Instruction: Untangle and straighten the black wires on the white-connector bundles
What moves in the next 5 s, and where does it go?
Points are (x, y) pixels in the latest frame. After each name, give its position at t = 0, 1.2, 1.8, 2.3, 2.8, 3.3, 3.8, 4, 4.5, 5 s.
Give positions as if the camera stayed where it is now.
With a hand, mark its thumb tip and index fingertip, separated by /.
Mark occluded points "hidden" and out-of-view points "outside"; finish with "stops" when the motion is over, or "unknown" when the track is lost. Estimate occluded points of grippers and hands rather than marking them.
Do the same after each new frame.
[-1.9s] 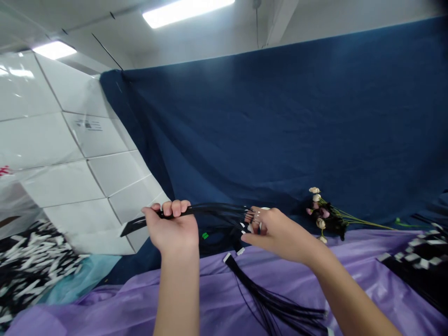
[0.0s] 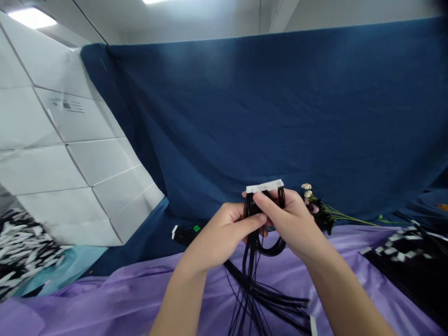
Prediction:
black wire bundle with white connectors: (256, 229) (250, 234) (246, 229) (240, 224) (240, 225) (237, 224) (236, 234) (233, 234) (233, 222) (230, 221)
left hand: (267, 214)/(269, 231) (241, 213)/(236, 217) (247, 212)/(251, 207) (232, 197)/(230, 196) (233, 196)/(231, 203) (232, 195)/(229, 202) (229, 201)/(231, 209) (227, 195)/(226, 205) (224, 185)/(220, 195) (218, 183)/(217, 189)
right hand: (252, 193)/(259, 212) (249, 210)/(257, 218) (233, 241)/(248, 232) (257, 205)/(263, 219) (260, 194)/(269, 214) (259, 196)/(271, 218) (259, 209)/(266, 211) (252, 204)/(258, 200) (238, 209)/(249, 215) (243, 223)/(253, 249)

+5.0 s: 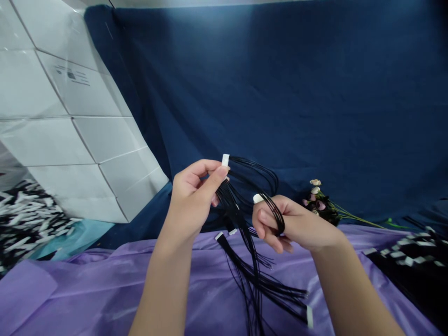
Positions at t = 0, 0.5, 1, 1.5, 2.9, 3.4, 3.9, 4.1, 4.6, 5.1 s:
black wire bundle with white connectors: (239, 207) (237, 204) (240, 203) (241, 198) (238, 200) (222, 201) (232, 202) (242, 206) (254, 207) (257, 203)
left hand: (229, 167)/(226, 173) (230, 166)/(228, 174) (232, 165)/(231, 171) (222, 161)/(221, 164) (230, 169)/(232, 172) (211, 163)/(209, 166) (217, 161)/(215, 163) (227, 163)/(225, 166) (245, 174)/(244, 186) (250, 172)/(247, 182)
right hand: (255, 210)/(262, 238) (245, 222)/(245, 241) (244, 249)/(257, 229) (235, 213)/(250, 207) (254, 196)/(248, 194) (261, 193)/(258, 192) (252, 219)/(255, 235) (248, 208)/(237, 207) (260, 185)/(252, 201) (256, 193)/(261, 213)

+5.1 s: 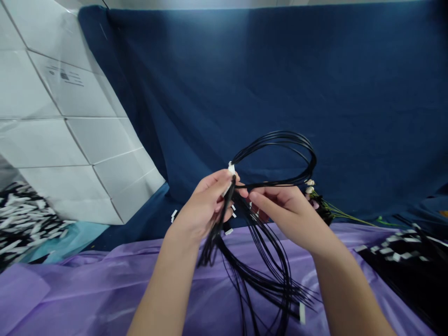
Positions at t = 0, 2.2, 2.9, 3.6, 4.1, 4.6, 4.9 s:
black wire bundle with white connectors: (249, 203) (229, 183) (251, 202) (254, 194) (246, 191) stops
left hand: (242, 173)/(240, 183) (213, 162)/(215, 173) (237, 175)/(235, 187) (233, 172)/(234, 183) (224, 167)/(224, 181) (229, 170)/(229, 185) (230, 170)/(229, 185)
right hand: (248, 193)/(253, 213) (262, 272)/(253, 288) (238, 195)/(229, 197) (245, 194)/(239, 191) (311, 176)/(306, 179) (424, 146)/(383, 155) (344, 187)/(328, 185)

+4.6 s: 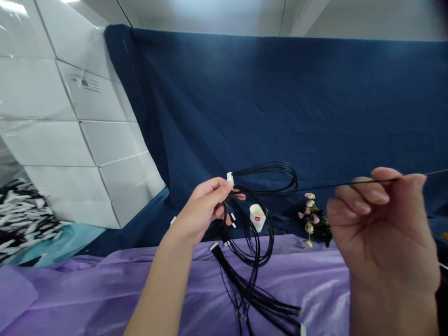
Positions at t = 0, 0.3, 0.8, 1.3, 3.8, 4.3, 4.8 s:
black wire bundle with white connectors: (253, 200) (256, 201) (258, 207) (260, 207) (256, 206) (247, 197) (254, 193)
left hand: (237, 180)/(236, 195) (238, 181)/(236, 195) (248, 187)/(242, 197) (250, 189)/(245, 198) (246, 186)/(241, 197) (237, 179)/(233, 189) (231, 177)/(231, 185)
right hand: (423, 173)/(386, 177) (353, 206)/(338, 203) (277, 203)/(274, 207) (278, 201)/(275, 205) unknown

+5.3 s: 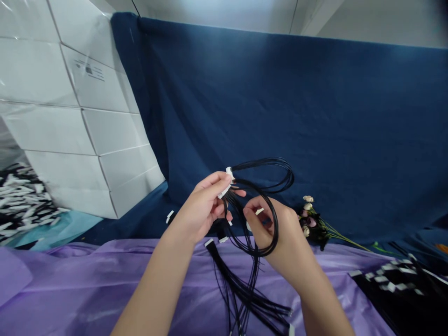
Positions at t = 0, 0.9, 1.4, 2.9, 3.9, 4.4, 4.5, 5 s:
black wire bundle with white connectors: (253, 194) (256, 203) (254, 204) (250, 210) (248, 224) (245, 193) (246, 193) (258, 197)
left hand: (234, 175)/(233, 184) (242, 180)/(240, 191) (244, 182)/(241, 195) (249, 191)/(247, 199) (256, 197)/(254, 207) (228, 173)/(231, 182) (227, 172)/(231, 178) (238, 175)/(240, 185)
right hand: (248, 210)/(246, 218) (356, 180)/(339, 174) (320, 193)/(327, 188) (274, 205)/(274, 209) (263, 200)/(260, 206) (284, 204)/(289, 199) (277, 209)/(276, 211) (265, 196)/(259, 213)

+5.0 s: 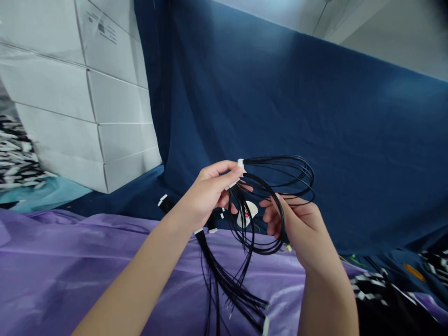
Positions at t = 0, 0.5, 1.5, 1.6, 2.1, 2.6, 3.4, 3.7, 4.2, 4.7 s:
black wire bundle with white connectors: (263, 192) (265, 200) (274, 199) (274, 199) (273, 198) (259, 195) (259, 196) (263, 196) (262, 199) (263, 201)
left hand: (247, 167)/(246, 178) (255, 177)/(248, 189) (251, 173)/(250, 182) (251, 173)/(251, 182) (252, 172)/(251, 180) (244, 171)/(243, 179) (242, 171)/(239, 177) (242, 169)/(239, 176) (249, 174)/(241, 180) (254, 175)/(244, 183)
right hand: (270, 192)/(260, 208) (277, 185)/(270, 204) (252, 206)/(248, 216) (254, 203)/(248, 213) (257, 196)/(247, 196) (289, 209)/(281, 217) (342, 191)/(333, 190) (383, 182)/(349, 192) (304, 195)/(299, 206) (301, 194)/(298, 207)

